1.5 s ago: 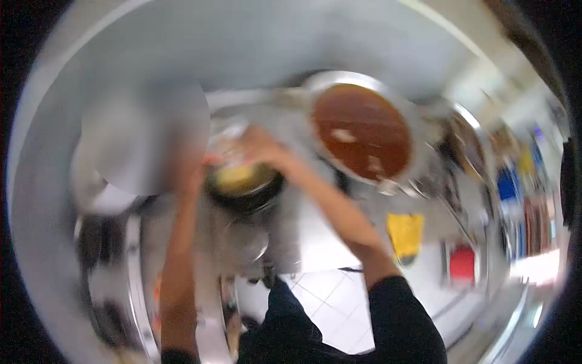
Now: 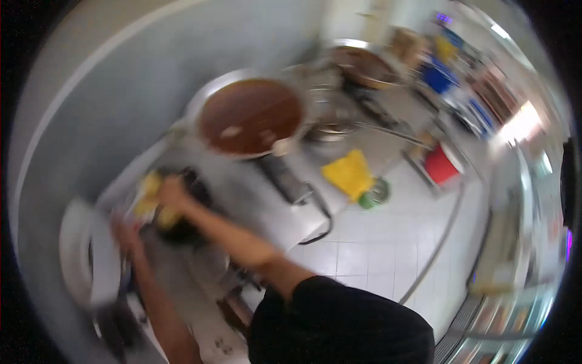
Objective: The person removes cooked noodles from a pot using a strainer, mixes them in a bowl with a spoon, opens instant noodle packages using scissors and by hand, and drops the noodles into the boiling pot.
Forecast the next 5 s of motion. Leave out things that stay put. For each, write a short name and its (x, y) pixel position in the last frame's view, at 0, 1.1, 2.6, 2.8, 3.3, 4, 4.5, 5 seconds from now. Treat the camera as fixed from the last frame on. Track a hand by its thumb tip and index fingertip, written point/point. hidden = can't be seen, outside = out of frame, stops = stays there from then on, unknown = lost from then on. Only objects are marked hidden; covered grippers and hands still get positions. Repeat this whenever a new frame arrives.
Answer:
white and red instant noodle packet: (135, 209) (197, 334) (194, 356) stops
yellow dried noodle block: (151, 188) (150, 257) stops
left hand: (137, 220)/(118, 212) outside outside outside outside outside outside outside
right hand: (149, 191)/(167, 186) (196, 338)/(195, 333) outside outside outside outside outside outside

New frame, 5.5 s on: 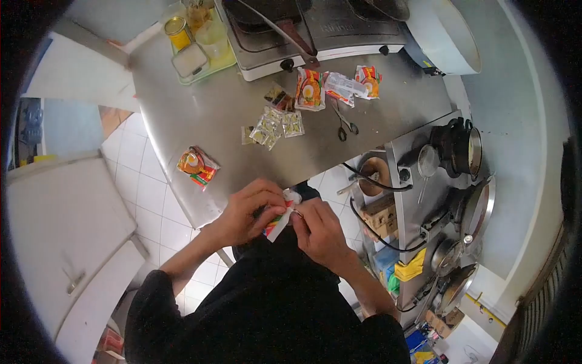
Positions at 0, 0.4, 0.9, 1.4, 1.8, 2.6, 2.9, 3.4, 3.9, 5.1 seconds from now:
white and red instant noodle packet: (282, 215) (285, 213) (292, 226) (284, 236) (296, 195) (304, 157) (331, 152) (356, 148) (351, 142) (305, 135)
left hand: (280, 213)/(281, 205) (278, 223)/(282, 214) (291, 233)/(290, 226) (274, 233)/(272, 229) (291, 197)/(289, 183) (293, 161)/(291, 153) (323, 146)/(320, 142) (358, 151)/(354, 141) (346, 148)/(343, 141) (290, 114)/(303, 117)
right hand: (296, 214)/(299, 212) (297, 232)/(300, 224) (302, 238)/(306, 231) (303, 249)/(306, 243) (304, 217)/(304, 209) (312, 159)/(320, 148) (335, 149)/(340, 136) (363, 156)/(365, 146) (360, 153)/(362, 146) (314, 147)/(316, 132)

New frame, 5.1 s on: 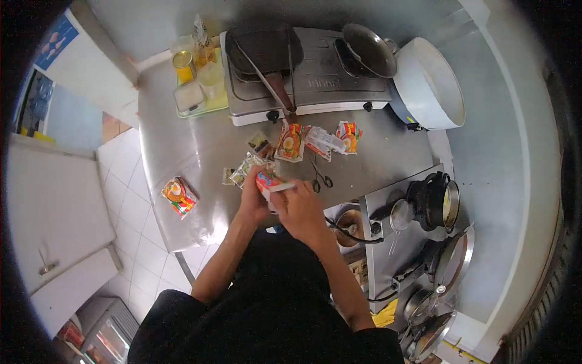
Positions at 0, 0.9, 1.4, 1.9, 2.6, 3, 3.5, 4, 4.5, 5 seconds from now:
white and red instant noodle packet: (272, 185) (232, 197) (236, 202) (242, 202) (381, 185) (470, 198) (469, 203) (470, 204) (475, 215) (476, 211)
left hand: (262, 164)/(274, 169) (216, 184)/(233, 181) (222, 190)/(237, 192) (228, 185)/(242, 188) (378, 167)/(380, 168) (470, 171)/(466, 174) (477, 180)/(471, 178) (481, 185)/(472, 186) (486, 211)/(483, 204) (471, 217)/(485, 203)
right hand: (277, 197)/(282, 183) (248, 207)/(250, 195) (235, 211)/(244, 203) (256, 208)/(257, 201) (381, 211)/(385, 201) (474, 211)/(477, 209) (470, 212)/(469, 208) (472, 211)/(467, 207) (478, 217)/(476, 216) (478, 216)/(473, 214)

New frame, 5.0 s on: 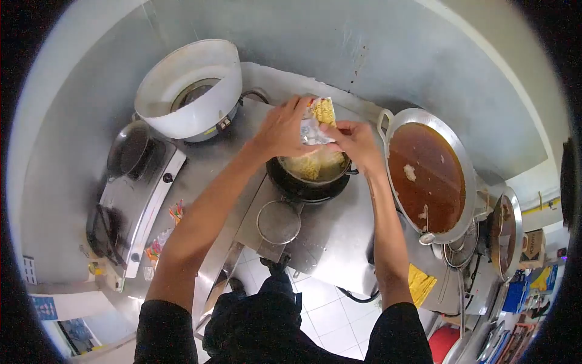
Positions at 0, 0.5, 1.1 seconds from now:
white and red instant noodle packet: (316, 126) (303, 125) (253, 108)
yellow dried noodle block: (324, 112) (319, 114) (330, 161)
left hand: (320, 142)/(313, 97) (291, 142)/(302, 100) (274, 131)/(245, 95)
right hand: (325, 128)/(326, 131) (321, 122)/(322, 130) (342, 157)/(335, 147)

